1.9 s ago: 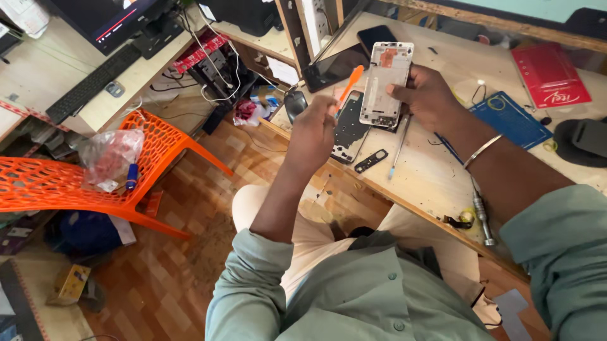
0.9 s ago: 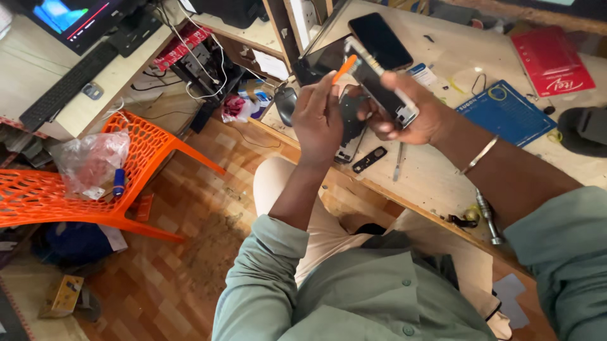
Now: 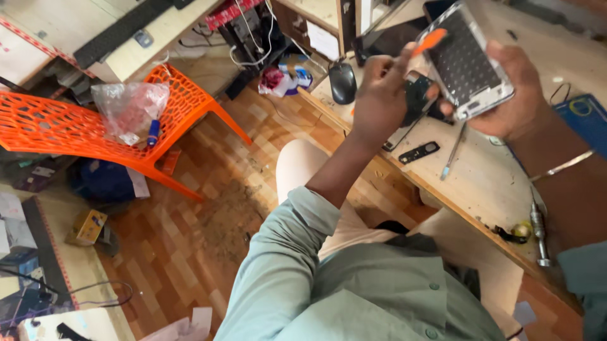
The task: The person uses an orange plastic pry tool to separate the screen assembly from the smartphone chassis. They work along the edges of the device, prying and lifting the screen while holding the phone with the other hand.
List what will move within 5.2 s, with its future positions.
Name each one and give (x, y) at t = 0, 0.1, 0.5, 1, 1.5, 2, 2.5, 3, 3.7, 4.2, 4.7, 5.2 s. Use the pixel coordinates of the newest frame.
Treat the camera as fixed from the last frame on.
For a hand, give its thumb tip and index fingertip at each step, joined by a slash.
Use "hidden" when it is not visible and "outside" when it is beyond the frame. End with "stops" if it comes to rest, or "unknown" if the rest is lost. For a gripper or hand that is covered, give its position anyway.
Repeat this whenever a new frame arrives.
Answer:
orange toothbrush-like tool: (410, 57) (407, 58) (414, 61) (415, 63) (412, 60) (419, 70) (408, 67) (412, 71) (419, 74) (408, 67) (408, 67) (413, 75)
white-edged smartphone chassis: (465, 63) (463, 65) (466, 65) (480, 58) (464, 60) (470, 54) (487, 45) (485, 49) (495, 32) (472, 57) (458, 76) (454, 89)
left hand: (396, 78)/(411, 42) (397, 78)/(410, 44) (403, 84)/(420, 55) (410, 82)/(421, 53) (402, 77)/(414, 50) (412, 81)/(420, 61) (407, 73)/(407, 62) (412, 74)/(409, 66) (419, 80)/(420, 72) (408, 73)/(404, 71) (403, 73)/(413, 58) (407, 80)/(412, 65)
right hand: (499, 45)/(450, 55) (495, 48)/(444, 62) (503, 45)/(452, 56) (525, 34)/(469, 49) (489, 52)/(448, 54) (459, 68)/(459, 57) (474, 58)/(483, 42) (479, 52)/(483, 36) (511, 21)/(502, 30) (484, 52)/(476, 51) (447, 82)/(445, 71) (441, 93)/(435, 85)

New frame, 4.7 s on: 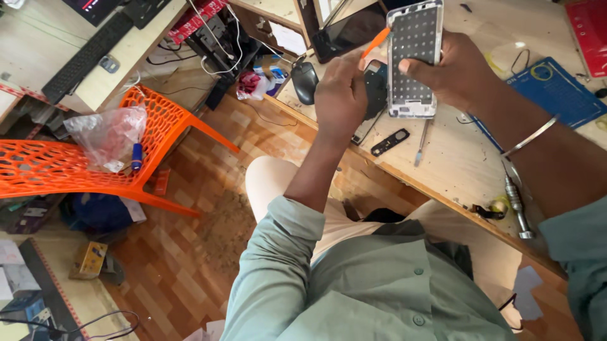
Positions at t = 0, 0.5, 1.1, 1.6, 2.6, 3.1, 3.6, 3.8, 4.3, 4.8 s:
orange toothbrush-like tool: (362, 58) (370, 65) (366, 58) (368, 65) (376, 62) (368, 52) (369, 54) (371, 54) (367, 52) (364, 50)
white-edged smartphone chassis: (414, 60) (413, 73) (413, 75) (421, 85) (401, 45) (438, 8) (447, 7) outside (453, 0) (436, 15)
left hand: (358, 64)/(365, 48) (365, 71)/(367, 55) (362, 65)/(367, 46) (370, 69)/(387, 42) (389, 61)/(381, 53) (367, 61)/(369, 47) (375, 55)/(369, 53) (373, 58)/(369, 51) (368, 61)/(366, 57) (365, 55)/(363, 56)
right hand: (404, 67)/(401, 56) (400, 78)/(394, 71) (402, 76)/(387, 60) (405, 91)/(396, 83) (409, 53)/(400, 45) (431, 28)/(427, 11) (429, 30)/(431, 0) (435, 16)/outside (442, 19)/outside (428, 28)/(431, 2)

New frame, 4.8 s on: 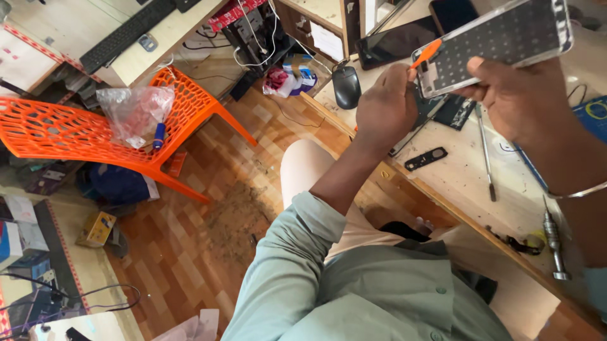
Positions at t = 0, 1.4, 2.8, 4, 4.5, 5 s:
orange toothbrush-like tool: (411, 69) (419, 79) (421, 81) (407, 95) (405, 90) (422, 70)
white-edged smartphone chassis: (493, 45) (514, 42) (492, 57) (478, 60) (461, 71) (462, 74)
left hand: (411, 75)/(408, 75) (417, 85)/(420, 78) (419, 86)/(422, 78) (408, 95)/(406, 92) (402, 100)/(407, 75) (414, 79)/(415, 77)
right hand: (483, 57)/(491, 31) (514, 47)/(516, 36) (484, 69)/(481, 65) (461, 75)/(454, 69) (444, 87)/(437, 78) (450, 92)/(438, 77)

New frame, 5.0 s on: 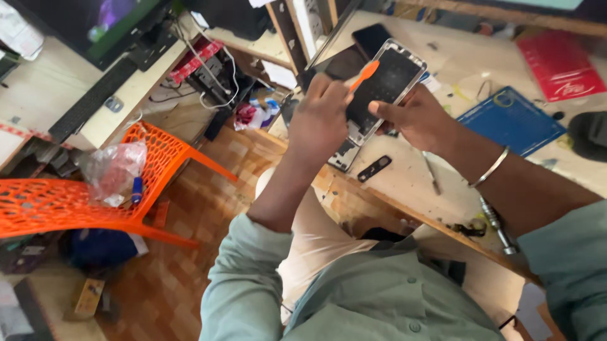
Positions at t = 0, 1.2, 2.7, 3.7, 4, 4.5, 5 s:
orange toothbrush-like tool: (348, 93) (349, 101) (344, 111) (325, 113) (351, 134) (306, 105) (323, 123)
white-edged smartphone chassis: (382, 90) (377, 124) (381, 140) (383, 123) (395, 141) (357, 87) (361, 107)
left hand: (344, 101)/(343, 100) (345, 106)/(342, 102) (341, 115)/(342, 111) (328, 114)/(324, 107) (357, 139)/(356, 127) (310, 106)/(302, 100) (329, 122)/(326, 120)
right hand: (376, 107)/(365, 96) (382, 132)/(364, 113) (384, 147)/(360, 128) (385, 142)/(377, 143) (392, 157)/(390, 143) (381, 92)/(378, 87) (390, 96)/(381, 87)

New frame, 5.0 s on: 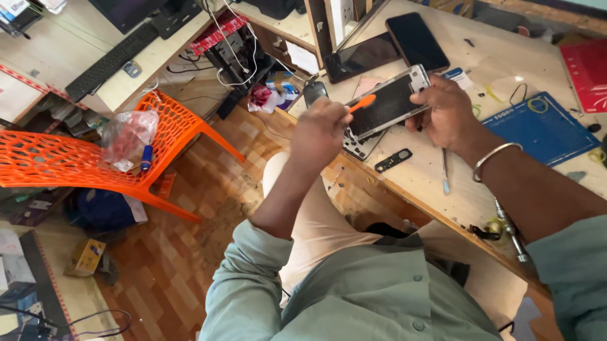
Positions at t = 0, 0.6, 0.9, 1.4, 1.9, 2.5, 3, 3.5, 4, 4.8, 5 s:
orange toothbrush-like tool: (343, 114) (364, 99) (387, 101) (390, 86) (390, 88) (361, 107) (347, 112) (337, 119) (350, 133) (362, 123) (361, 127)
white-edged smartphone chassis: (384, 102) (386, 112) (396, 110) (401, 107) (402, 107) (396, 107) (395, 102) (394, 99) (397, 94) stops
left hand: (350, 114)/(347, 111) (368, 102)/(364, 100) (388, 105)/(387, 104) (395, 89)/(393, 90) (388, 97)/(390, 94) (366, 106)/(363, 109) (353, 112)/(349, 115) (340, 118)/(340, 116) (357, 130)/(355, 129) (369, 124)/(367, 117) (368, 127)/(365, 122)
right hand: (415, 94)/(408, 84) (415, 97)/(405, 88) (414, 98)/(402, 89) (419, 97)/(406, 86) (424, 95)/(413, 87) (427, 91)/(413, 81) (429, 84)/(421, 77) (430, 84)/(422, 78) (429, 82)/(424, 76) (432, 72)/(422, 75) (431, 71)/(423, 76)

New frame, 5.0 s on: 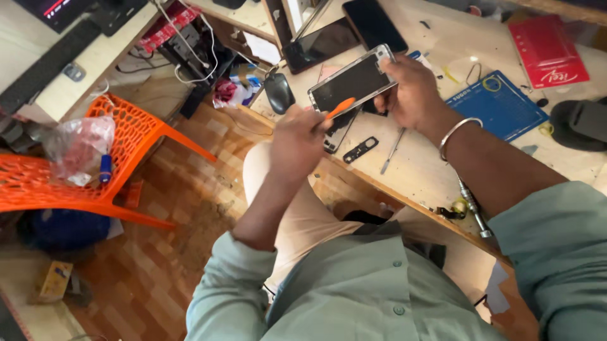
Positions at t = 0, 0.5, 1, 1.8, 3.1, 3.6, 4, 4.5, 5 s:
orange toothbrush-like tool: (321, 121) (333, 113) (350, 106) (323, 120) (297, 114) (298, 117) (295, 115) (285, 113) (302, 130)
left hand: (328, 120)/(324, 116) (337, 116)/(337, 112) (358, 113)/(354, 110) (328, 125)/(326, 115) (299, 118)/(295, 112) (298, 119)/(289, 121) (297, 118)/(291, 122) (291, 121)/(283, 128) (296, 132)/(292, 136)

